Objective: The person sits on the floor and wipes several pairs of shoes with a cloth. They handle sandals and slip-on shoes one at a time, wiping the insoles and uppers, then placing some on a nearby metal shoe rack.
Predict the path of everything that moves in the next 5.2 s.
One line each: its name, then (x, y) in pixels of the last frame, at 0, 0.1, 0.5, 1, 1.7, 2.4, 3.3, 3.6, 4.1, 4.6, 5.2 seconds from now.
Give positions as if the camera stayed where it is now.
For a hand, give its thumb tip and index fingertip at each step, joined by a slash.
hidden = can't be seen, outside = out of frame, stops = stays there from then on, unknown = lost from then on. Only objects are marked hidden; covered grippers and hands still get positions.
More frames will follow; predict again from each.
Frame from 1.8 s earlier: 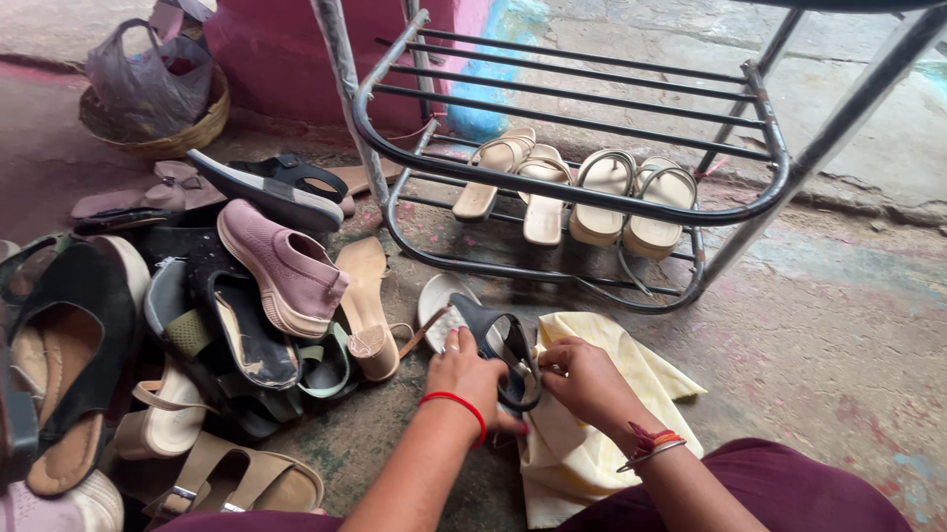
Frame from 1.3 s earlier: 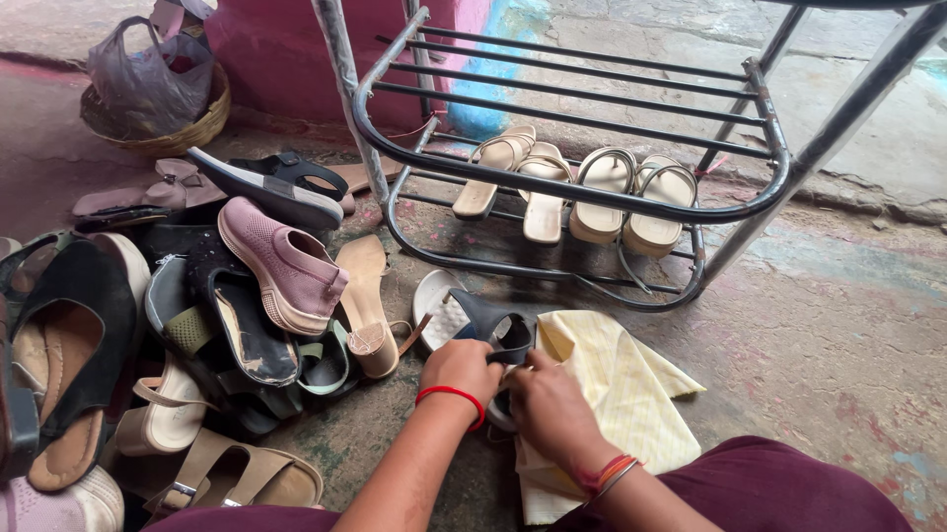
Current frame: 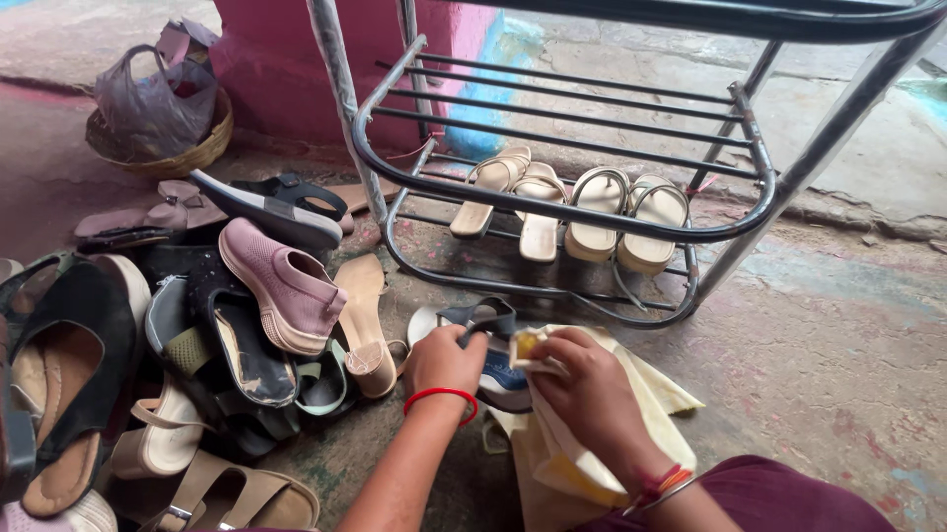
navy and grey thong sandal: (481, 352) (481, 346) (487, 346) (492, 345) (479, 363) (472, 364) (518, 376) (508, 367) (535, 368) (505, 363) (497, 362)
pale yellow cloth: (592, 432) (590, 423) (587, 404) (577, 416) (600, 408) (591, 408) (583, 424) (605, 409) (588, 419) (580, 425) (588, 431)
left hand: (481, 333)/(471, 338) (469, 322)/(469, 339) (461, 319)/(470, 341) (501, 324)/(492, 342) (499, 383)/(466, 364) (471, 366)/(452, 353) (506, 376)/(501, 361) (500, 369)/(490, 352) (511, 386)/(513, 367) (478, 397)/(479, 366) (491, 349)/(471, 360)
right hand: (532, 375)/(535, 358) (531, 363)/(532, 342) (496, 418)/(485, 400) (579, 326)/(571, 312) (505, 422)/(493, 402) (494, 418)/(500, 409) (583, 343)/(583, 330) (534, 376)/(534, 362) (620, 332)/(620, 320) (594, 350)/(587, 346) (607, 350)/(604, 343)

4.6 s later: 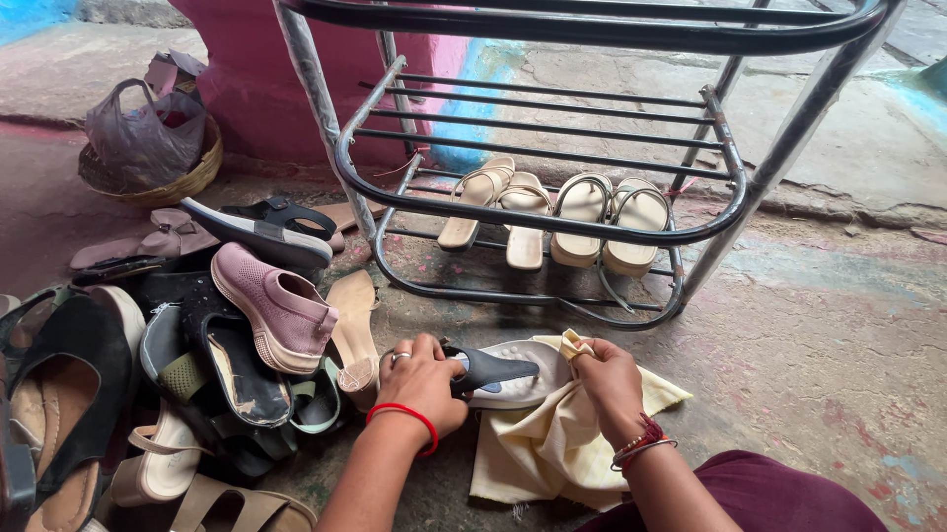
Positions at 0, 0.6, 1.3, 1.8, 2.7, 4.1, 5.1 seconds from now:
navy and grey thong sandal: (485, 374) (479, 372) (469, 389) (474, 409) (504, 431) (481, 419) (495, 412)
pale yellow cloth: (565, 432) (572, 438) (578, 440) (583, 429) (590, 433) (591, 418) (577, 430)
left hand: (459, 408)/(461, 378) (471, 360)/(453, 372) (469, 345)/(450, 369) (468, 347)/(459, 360) (502, 366)/(495, 383) (497, 398)/(484, 369) (506, 390)/(495, 391)
right hand: (576, 356)/(569, 352) (587, 356)/(585, 349) (557, 368)/(556, 354) (518, 390)/(515, 390) (555, 352)/(544, 343) (510, 382)/(507, 371) (558, 334)/(556, 319)

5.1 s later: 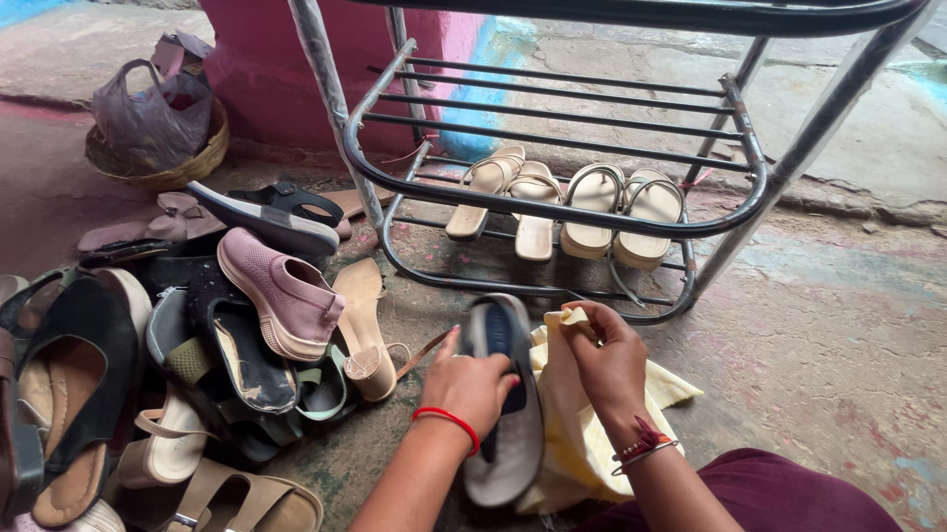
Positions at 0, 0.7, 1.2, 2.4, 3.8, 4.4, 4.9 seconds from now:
navy and grey thong sandal: (503, 402) (490, 389) (478, 380) (480, 383) (485, 371) (478, 377) (476, 375)
pale yellow cloth: (586, 421) (604, 410) (579, 430) (595, 409) (585, 421) (598, 395) (602, 395)
left hand: (513, 380)/(502, 381) (465, 311)/(496, 368) (490, 359)/(460, 352) (470, 397)/(475, 329) (405, 325)/(406, 321) (408, 390)/(406, 386) (446, 426)/(436, 356)
right hand: (568, 324)/(566, 308) (519, 408)/(500, 401) (564, 383)/(552, 380) (529, 390)/(524, 383) (587, 347)/(572, 331) (551, 405)/(536, 402) (551, 408)/(534, 401)

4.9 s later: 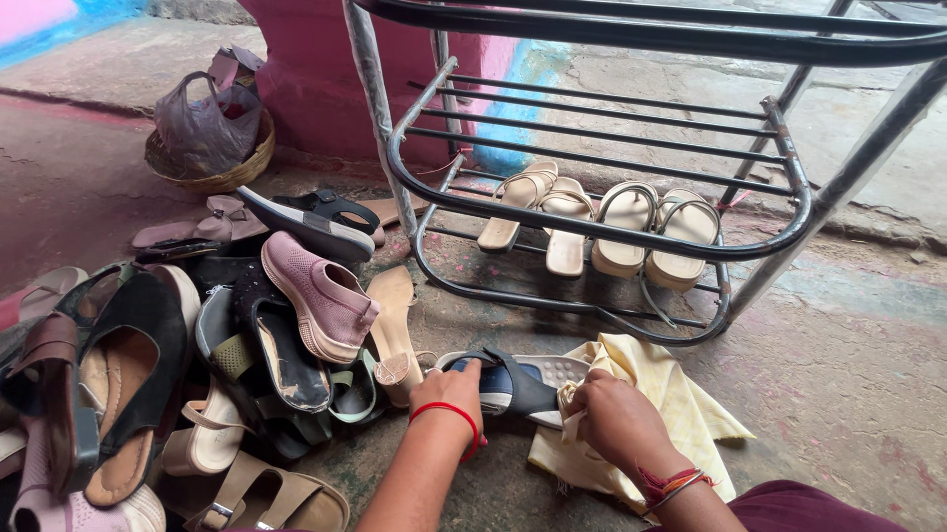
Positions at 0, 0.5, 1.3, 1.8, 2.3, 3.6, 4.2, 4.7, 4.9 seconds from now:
navy and grey thong sandal: (513, 389) (525, 382) (543, 384) (538, 389) (533, 387) (543, 405) (514, 387) (516, 388) (526, 394)
pale yellow cloth: (642, 417) (623, 430) (658, 411) (651, 430) (651, 433) (636, 449) (639, 431) (637, 434) (638, 440)
left hand: (482, 438)/(473, 367) (509, 393)/(493, 389) (562, 428)/(522, 387) (513, 395)/(515, 389) (518, 402)/(514, 395) (526, 380)/(523, 379) (491, 366)/(487, 368) (495, 368)/(492, 371) (501, 372)/(496, 371)
right hand: (588, 426)/(570, 419) (612, 368)/(604, 353) (587, 385)/(582, 365) (574, 403)/(576, 387) (556, 418)/(546, 405) (631, 373)/(625, 356) (537, 406)/(530, 384) (537, 410)/(531, 388) (576, 387)/(574, 369)

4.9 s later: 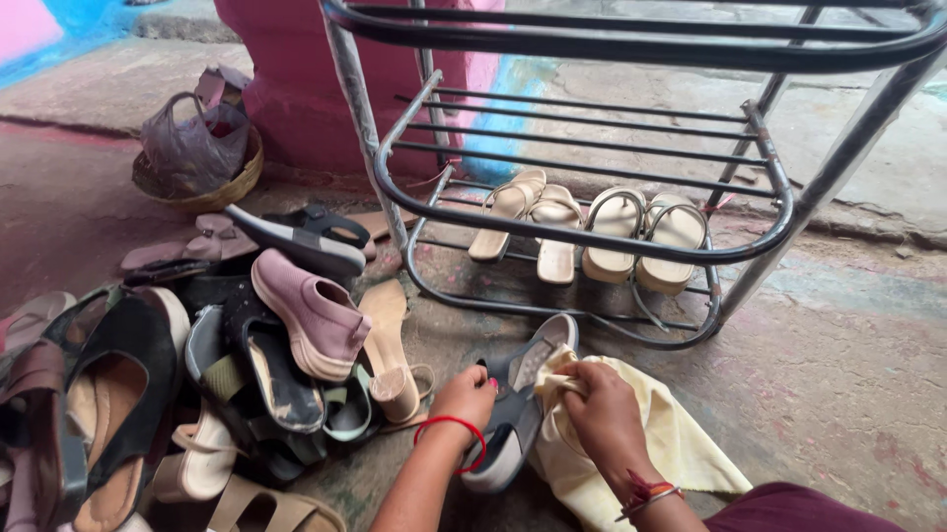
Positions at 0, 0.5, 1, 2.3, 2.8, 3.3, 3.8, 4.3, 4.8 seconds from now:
navy and grey thong sandal: (518, 402) (514, 405) (514, 394) (517, 404) (518, 401) (551, 415) (512, 447) (510, 423) (506, 397)
pale yellow cloth: (629, 443) (630, 440) (625, 445) (631, 466) (643, 447) (640, 468) (652, 456) (643, 462) (640, 457)
left hand: (492, 381)/(488, 380) (481, 388)/(476, 374) (480, 385)/(471, 368) (484, 389)/(482, 381) (504, 370)/(500, 379) (537, 398)/(536, 394) (512, 399)/(482, 421) (518, 382)/(510, 385) (503, 350)/(495, 368)
right hand: (566, 393)/(564, 375) (571, 383)/(569, 366) (507, 484)/(498, 449) (583, 387)/(569, 359) (582, 388)/(564, 364) (649, 356)/(643, 339) (576, 408)/(563, 397) (574, 432)/(556, 417) (569, 410)/(559, 383)

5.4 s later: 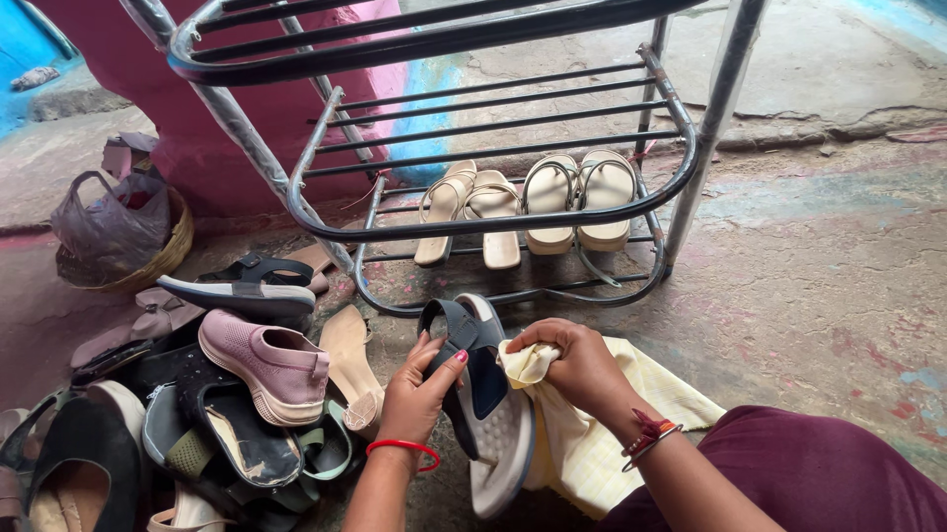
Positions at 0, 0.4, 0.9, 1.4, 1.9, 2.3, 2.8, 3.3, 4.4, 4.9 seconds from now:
navy and grey thong sandal: (482, 405) (496, 409) (499, 416) (490, 417) (481, 453) (480, 453) (475, 438) (476, 443) (479, 446) (498, 442)
pale yellow cloth: (604, 432) (609, 431) (611, 426) (610, 431) (597, 439) (590, 441) (586, 417) (588, 416) (593, 432) (596, 432)
left hand: (462, 358)/(463, 380) (476, 368)/(477, 381) (483, 372)/(481, 386) (484, 374)/(481, 363) (501, 446)/(490, 425) (494, 470)/(485, 439) (487, 404)/(454, 366) (478, 405)/(458, 363) (476, 403)/(454, 383) (498, 400)/(499, 383)
right hand: (525, 370)/(512, 353) (536, 360)/(525, 341) (536, 354)/(528, 340) (530, 370)/(523, 353) (559, 353)/(544, 335) (567, 359)/(556, 337) (498, 389)/(480, 376) (488, 399)/(485, 395) (530, 376)/(522, 358) (529, 373)/(516, 350)

